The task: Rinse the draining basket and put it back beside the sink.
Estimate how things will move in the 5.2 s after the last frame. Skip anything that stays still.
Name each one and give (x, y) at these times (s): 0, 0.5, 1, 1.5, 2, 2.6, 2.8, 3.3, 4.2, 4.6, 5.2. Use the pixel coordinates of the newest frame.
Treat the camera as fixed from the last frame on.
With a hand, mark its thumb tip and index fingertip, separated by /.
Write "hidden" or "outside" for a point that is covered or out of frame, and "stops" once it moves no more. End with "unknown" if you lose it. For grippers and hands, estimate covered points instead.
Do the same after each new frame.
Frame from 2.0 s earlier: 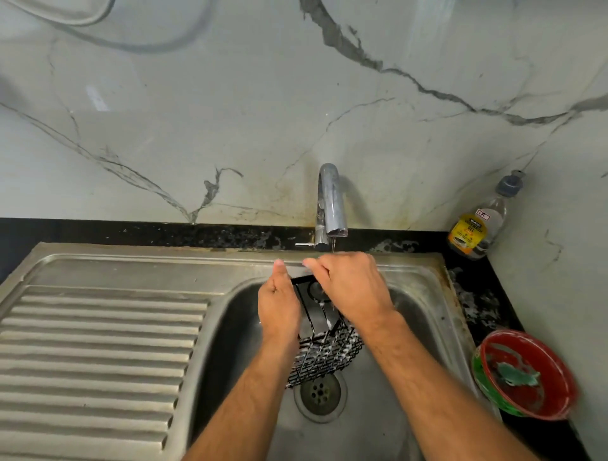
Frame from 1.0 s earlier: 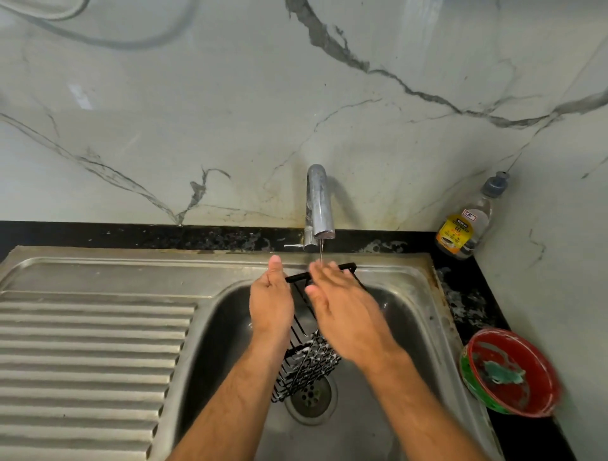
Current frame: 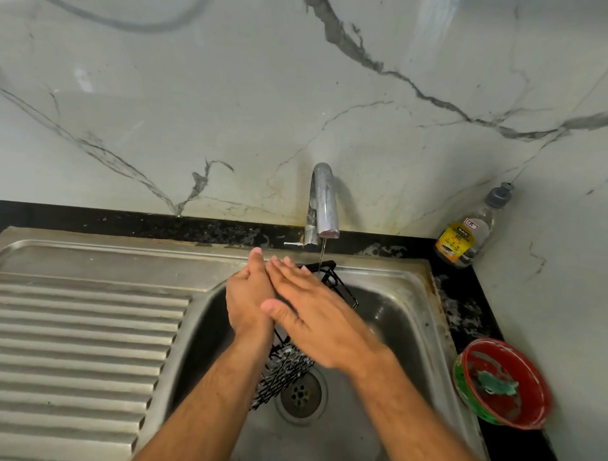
black wire draining basket: (296, 335) (299, 337) (302, 339) (301, 326) (301, 323) (319, 319) (310, 321) (309, 319) (291, 329) (285, 330) (300, 320)
left hand: (256, 247)/(278, 280) (276, 245)/(297, 280) (258, 259)/(264, 283) (237, 267)/(255, 299) (286, 233)/(292, 267) (262, 251)/(269, 263) (254, 254)/(258, 268) (244, 263)/(266, 281) (230, 288)/(241, 312) (266, 255)/(275, 294) (285, 260)/(306, 291)
right hand: (273, 299)/(272, 261) (299, 279)/(295, 253) (310, 270)/(301, 248) (323, 269)/(311, 263) (295, 263)/(288, 255) (274, 294)/(279, 253) (298, 283)/(305, 253) (302, 288)/(305, 256) (329, 281)/(316, 284) (294, 278)/(292, 252) (301, 301)/(303, 262)

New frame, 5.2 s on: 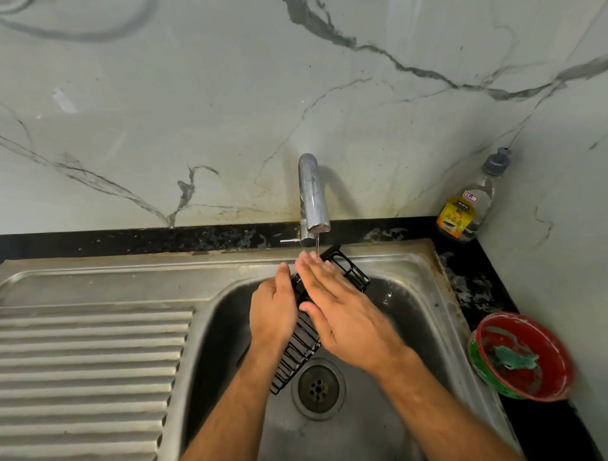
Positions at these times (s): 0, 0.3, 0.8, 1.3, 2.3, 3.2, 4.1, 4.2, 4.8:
left hand: (281, 259)/(307, 288) (274, 265)/(296, 294) (254, 282)/(271, 282) (242, 284)/(251, 323) (297, 251)/(298, 273) (216, 290)/(248, 300) (261, 260)/(286, 282) (258, 260)/(281, 285) (237, 297)/(262, 301)
right hand: (302, 300)/(299, 259) (312, 280)/(304, 246) (290, 290)/(282, 256) (303, 274)/(323, 238) (294, 308)/(316, 260) (344, 286)/(360, 252) (279, 321)/(283, 270) (292, 306)/(289, 266) (264, 321)/(327, 255)

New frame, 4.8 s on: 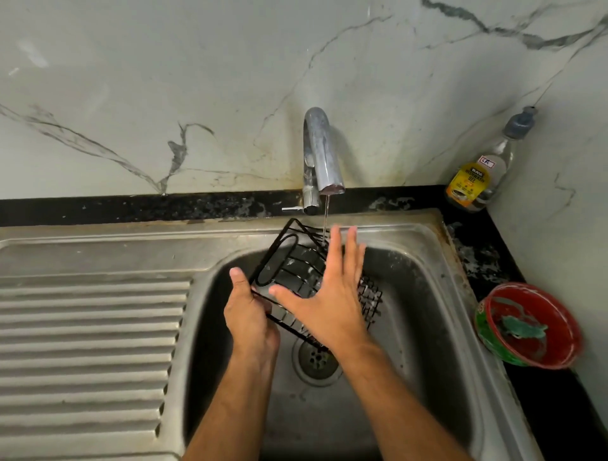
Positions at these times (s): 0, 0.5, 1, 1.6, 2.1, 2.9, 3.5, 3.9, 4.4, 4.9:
black wire draining basket: (315, 285) (311, 296) (311, 302) (313, 300) (313, 301) (309, 294) (314, 287) (313, 284) (314, 274) (303, 283)
left hand: (237, 267)/(264, 272) (295, 268)/(278, 259) (310, 284)/(265, 248) (302, 285)/(272, 253) (310, 282)/(256, 259) (290, 283)/(256, 267) (298, 299)/(264, 239) (292, 307)/(265, 240) (283, 296)/(260, 237) (278, 312)/(249, 247)
right hand: (267, 291)/(334, 224) (292, 300)/(344, 252) (293, 274)/(308, 234) (294, 270)/(311, 232) (303, 272)/(316, 241) (297, 271)/(306, 234) (310, 273)/(322, 234) (308, 248)/(299, 225) (300, 265)/(298, 228) (328, 255)/(323, 234)

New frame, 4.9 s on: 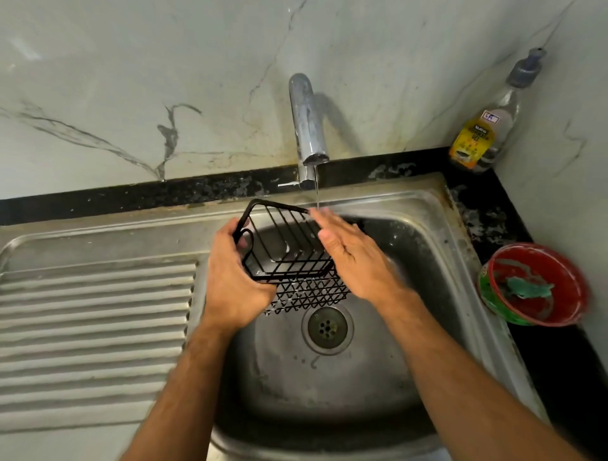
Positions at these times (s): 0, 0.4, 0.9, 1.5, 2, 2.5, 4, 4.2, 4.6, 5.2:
black wire draining basket: (302, 257) (289, 253) (308, 258) (296, 268) (304, 275) (309, 291) (329, 251) (324, 254) (318, 265) (316, 266)
left hand: (279, 286)/(246, 225) (272, 285)/(234, 232) (284, 277)/(245, 224) (252, 290)/(239, 245) (270, 263)/(266, 261) (281, 256)/(270, 271) (347, 230)/(262, 227) (348, 238)/(265, 222) (331, 252)/(258, 216) (320, 254)/(249, 218)
right hand: (323, 228)/(320, 207) (297, 239)/(291, 217) (249, 259)/(245, 208) (298, 230)/(305, 199) (312, 332)/(309, 238) (348, 300)/(310, 256) (357, 240)/(334, 210) (352, 242)/(335, 216) (334, 231)/(312, 208) (314, 220)/(314, 243)

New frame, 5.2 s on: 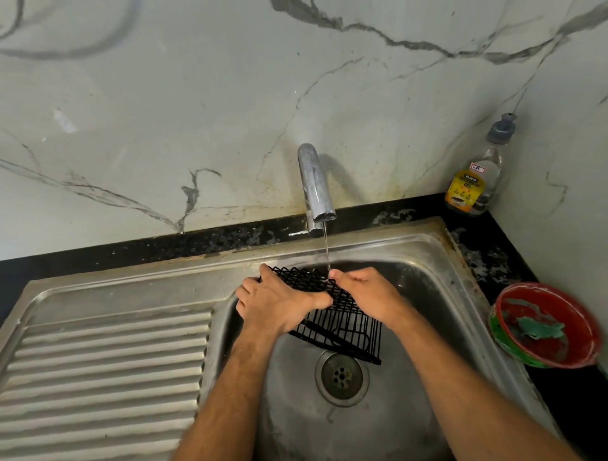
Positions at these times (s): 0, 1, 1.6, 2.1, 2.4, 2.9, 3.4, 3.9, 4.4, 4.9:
black wire draining basket: (328, 311) (328, 310) (319, 309) (322, 310) (323, 312) (319, 313) (317, 310) (325, 301) (320, 311) (323, 325)
left hand: (331, 299)/(262, 266) (334, 295)/(264, 263) (320, 286)/(250, 270) (339, 282)/(259, 263) (344, 282)/(265, 260) (332, 281)/(258, 273) (316, 303)/(280, 297) (310, 294)/(275, 277) (300, 307)/(277, 284) (314, 338)/(269, 265)
right hand: (324, 266)/(325, 289) (331, 258)/(317, 275) (326, 262)/(328, 294) (334, 253)/(317, 261) (340, 260)/(323, 262) (329, 270)/(321, 271) (330, 276)/(335, 274) (328, 252)/(329, 269) (320, 269)/(334, 302) (316, 280)/(302, 276)

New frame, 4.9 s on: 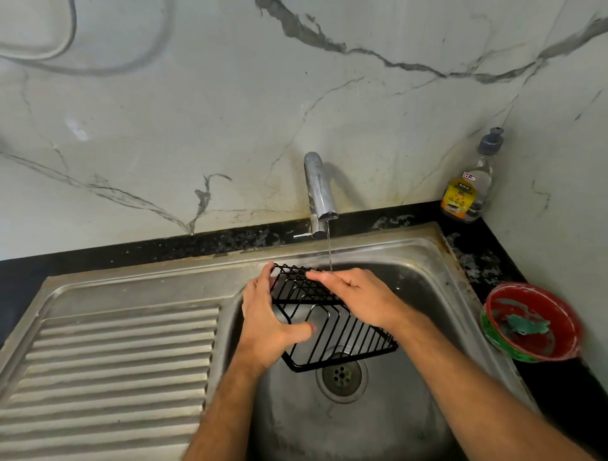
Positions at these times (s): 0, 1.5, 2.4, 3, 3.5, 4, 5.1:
left hand: (316, 329)/(276, 263) (291, 334)/(253, 285) (329, 340)/(292, 292) (328, 340)/(283, 291) (321, 337)/(276, 300) (315, 325)/(280, 304) (337, 324)/(298, 292)
right hand: (319, 276)/(306, 274) (329, 304)/(338, 259) (336, 318)/(294, 284) (308, 247)/(309, 230) (295, 273)/(299, 242) (315, 320)/(293, 288) (292, 262)/(297, 224)

